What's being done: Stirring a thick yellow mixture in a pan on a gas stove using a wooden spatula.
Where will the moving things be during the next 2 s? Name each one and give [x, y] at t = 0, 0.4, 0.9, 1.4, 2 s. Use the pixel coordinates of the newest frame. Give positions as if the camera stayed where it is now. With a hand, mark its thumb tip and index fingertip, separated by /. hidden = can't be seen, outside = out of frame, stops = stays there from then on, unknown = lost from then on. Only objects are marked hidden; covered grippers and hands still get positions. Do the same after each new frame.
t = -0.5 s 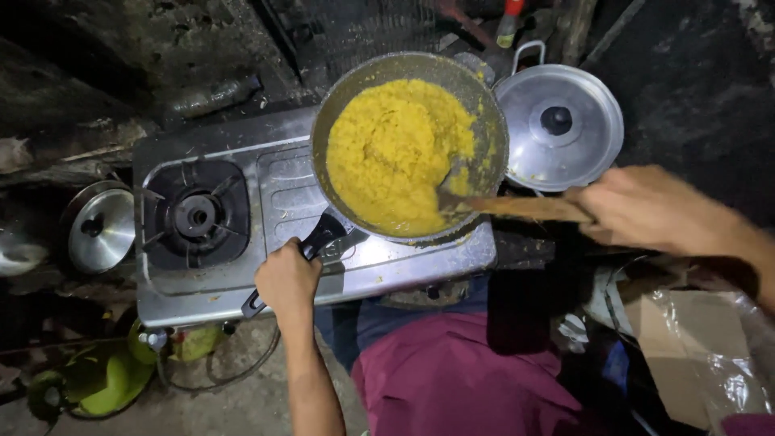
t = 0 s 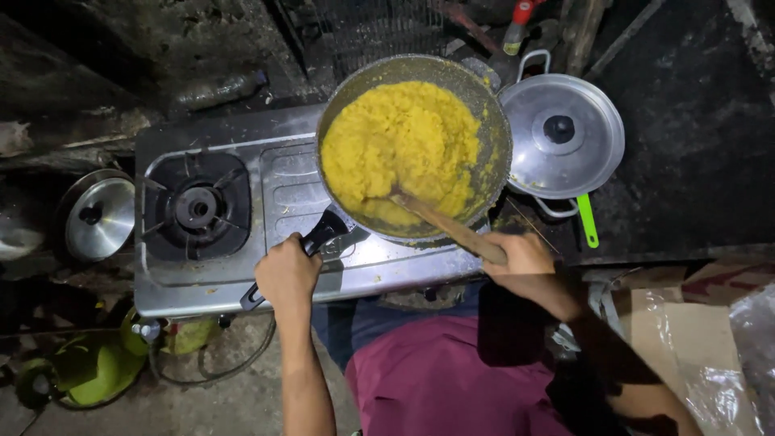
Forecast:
wooden spatula: [448, 225] [425, 208] [443, 215] [541, 157] [530, 201]
right hand: [479, 263]/[481, 245] [454, 263]/[450, 260] [477, 275]/[480, 266] [610, 216]/[617, 193] [602, 232]/[592, 202]

